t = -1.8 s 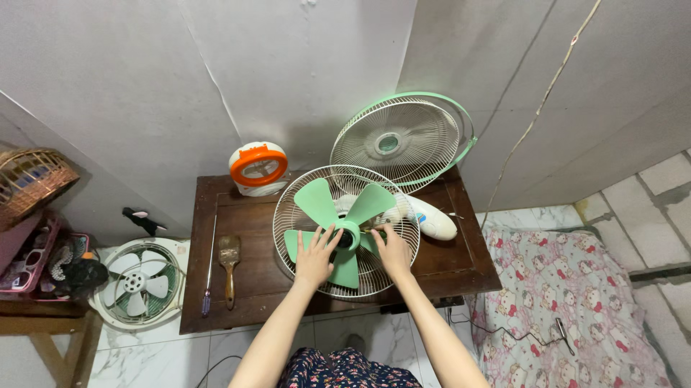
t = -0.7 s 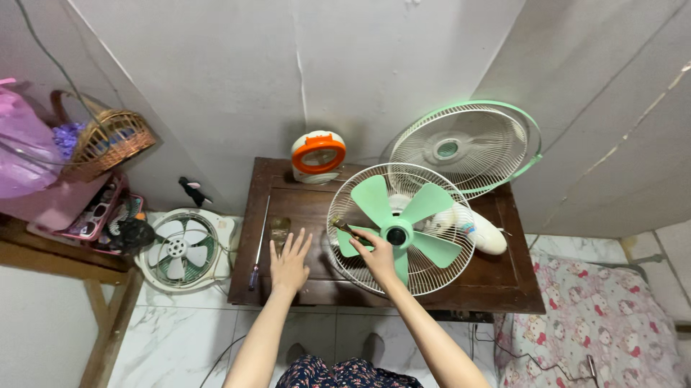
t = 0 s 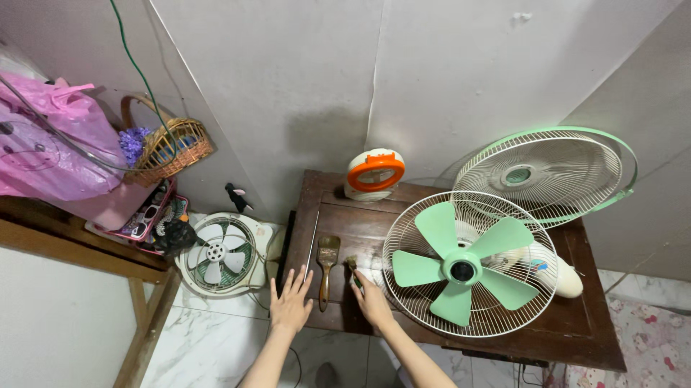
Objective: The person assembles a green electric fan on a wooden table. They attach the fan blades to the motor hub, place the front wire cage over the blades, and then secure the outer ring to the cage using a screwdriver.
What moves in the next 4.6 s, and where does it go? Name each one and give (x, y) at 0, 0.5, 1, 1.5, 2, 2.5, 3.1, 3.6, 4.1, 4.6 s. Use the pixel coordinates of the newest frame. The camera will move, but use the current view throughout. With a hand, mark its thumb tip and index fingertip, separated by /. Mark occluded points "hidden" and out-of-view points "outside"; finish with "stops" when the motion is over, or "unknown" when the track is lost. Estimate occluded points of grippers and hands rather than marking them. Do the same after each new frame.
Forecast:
small green-handled paintbrush: (354, 273) (344, 262) (344, 279) stops
left hand: (311, 302)/(310, 270) (312, 294)/(312, 267) (311, 294)/(308, 266) (324, 291)/(321, 262) (357, 293)/(358, 262) (400, 295)/(404, 264) (448, 292)/(452, 260) (465, 302)/(470, 267) (446, 303)/(456, 269) (432, 300)/(443, 268)
right hand: (353, 285)/(356, 270) (342, 296)/(346, 270) (344, 294)/(350, 271) (368, 286)/(375, 261) (422, 285)/(437, 258) (484, 282)/(507, 255) (504, 281)/(523, 244) (512, 286)/(515, 244) (512, 307)/(518, 273) (489, 324)/(493, 314)

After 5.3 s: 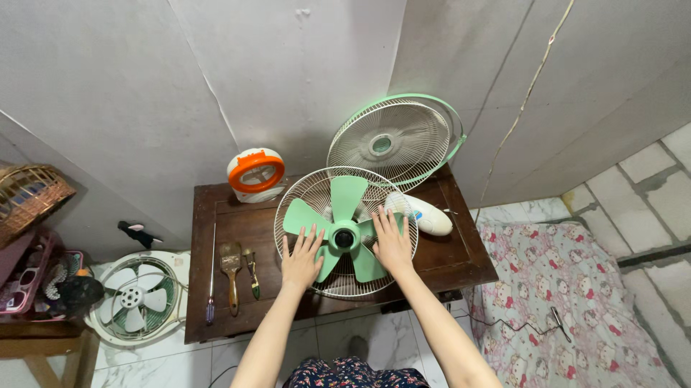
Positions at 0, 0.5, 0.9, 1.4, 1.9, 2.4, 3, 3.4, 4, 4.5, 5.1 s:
left hand: (322, 257)/(323, 230) (325, 261)/(325, 232) (326, 258)/(326, 230) (341, 247)/(334, 219) (357, 248)/(351, 217) (358, 267)/(366, 238) (345, 261)/(351, 232) (341, 262)/(349, 233) (350, 253)/(355, 224) (386, 228)/(386, 201) (403, 214)/(398, 187)
right hand: (378, 244)/(375, 213) (379, 263)/(386, 264) (380, 254)/(384, 254) (388, 245)/(390, 233) (395, 241)/(405, 212) (405, 240)/(415, 215) (392, 244)/(404, 218) (389, 251)/(405, 226) (403, 242)/(420, 219) (449, 228)/(463, 203) (458, 215)/(471, 189)

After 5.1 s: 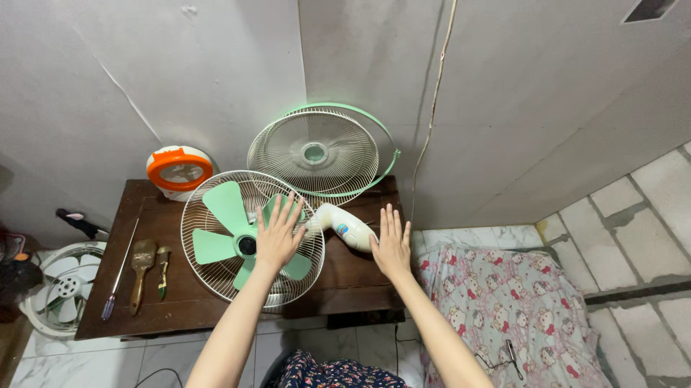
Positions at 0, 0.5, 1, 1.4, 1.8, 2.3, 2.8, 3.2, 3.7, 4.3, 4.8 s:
front wire cage with green center cap: (314, 153) (314, 153) (314, 153) (318, 158) (318, 157) (318, 157) (318, 158) (319, 157) (310, 161) (298, 158) (298, 158)
thin green outer ring: (328, 150) (328, 150) (328, 150) (328, 150) (328, 150) (328, 150) (328, 150) (348, 150) (347, 154) (300, 134) (302, 150)
left hand: (305, 228)/(301, 198) (304, 179)/(299, 150) (276, 149)/(259, 119) (270, 148)/(269, 128) (263, 143)/(272, 126) (263, 147)/(274, 126) (265, 148)/(275, 127) (264, 148)/(275, 127) (254, 147)/(266, 126) (240, 146)/(254, 124) (240, 145)/(254, 124)
right hand: (371, 235)/(386, 209) (365, 202)/(382, 175) (361, 173)/(385, 151) (360, 166)/(382, 141) (362, 167)/(380, 142) (364, 167)/(381, 144) (364, 167)/(381, 142) (368, 143)/(383, 124) (365, 131)/(368, 124) (349, 113)/(350, 107) (345, 125)/(350, 120)

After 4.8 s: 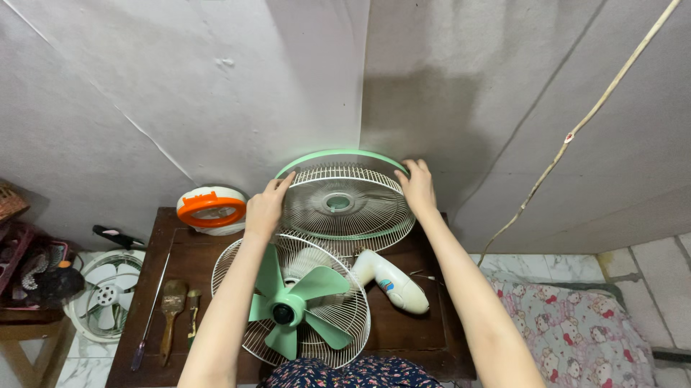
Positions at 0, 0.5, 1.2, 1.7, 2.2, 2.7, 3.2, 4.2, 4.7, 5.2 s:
front wire cage with green center cap: (339, 203) (339, 202) (341, 204) (346, 206) (348, 207) (350, 205) (352, 206) (368, 219) (377, 243) (364, 287)
thin green outer ring: (344, 195) (348, 195) (355, 196) (359, 195) (360, 197) (368, 198) (373, 192) stops
left hand: (275, 195)/(292, 171) (278, 194)/(294, 170) (281, 194)/(298, 171) (287, 196)/(303, 173) (288, 200)/(309, 175) (286, 198)/(307, 171) (287, 200)/(307, 174) (293, 216)/(314, 194) (297, 248)/(323, 230) (284, 330)/(306, 325)
right hand: (397, 171)/(403, 163) (404, 176)/(411, 164) (412, 179)/(420, 163) (413, 175)/(419, 158) (416, 180)/(423, 162) (423, 187)/(432, 168) (426, 195)/(436, 190) (441, 213)/(434, 226) (462, 233)/(452, 242) (464, 273)/(459, 266)

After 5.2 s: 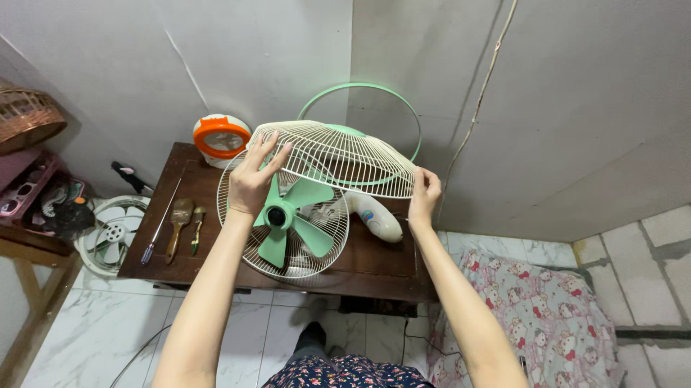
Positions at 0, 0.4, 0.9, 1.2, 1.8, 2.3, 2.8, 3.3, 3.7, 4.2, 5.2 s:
front wire cage with green center cap: (337, 151) (317, 157) (285, 166) (275, 171) (280, 178) (284, 179) (281, 189) (281, 190) (281, 190) (278, 203) (272, 222)
left hand: (273, 160)/(290, 143) (244, 191)/(248, 172) (199, 217)/(207, 192) (189, 219)/(198, 198) (204, 219)/(190, 190) (200, 215)/(204, 189) (229, 204)/(209, 187) (229, 203)/(213, 187) (232, 204)/(212, 184) (224, 212)/(210, 195) (228, 224)/(207, 204)
right hand: (419, 169)/(418, 170) (395, 182)/(402, 174) (348, 207)/(363, 194) (327, 220)/(346, 207) (345, 225)/(343, 230) (330, 225)/(332, 231) (323, 227)/(327, 234) (324, 228)/(327, 234) (319, 229)/(334, 228) (307, 220)/(346, 220) (296, 243)/(331, 233)

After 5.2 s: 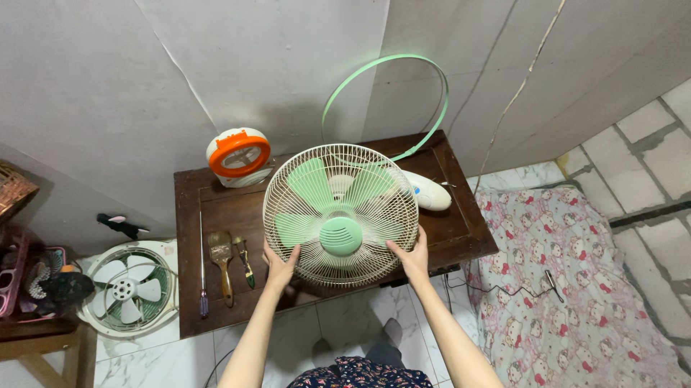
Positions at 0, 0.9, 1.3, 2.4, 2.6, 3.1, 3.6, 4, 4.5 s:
front wire cage with green center cap: (340, 230) (338, 241) (338, 242) (339, 246) (339, 246) (341, 240) stops
left hand: (300, 247)/(264, 235) (295, 252)/(261, 228) (297, 252)/(264, 228) (295, 239)/(261, 227) (290, 230)/(261, 222) (330, 180)/(314, 147) (345, 156)/(342, 135) (338, 126)/(331, 104) (346, 101)/(342, 84)
right hand: (388, 242)/(412, 221) (384, 251)/(416, 210) (388, 252)/(416, 208) (379, 198)/(371, 158) (381, 197)/(371, 157) (379, 196)/(368, 156) (377, 178)/(375, 142) (406, 138)/(408, 123) (414, 128)/(416, 114)

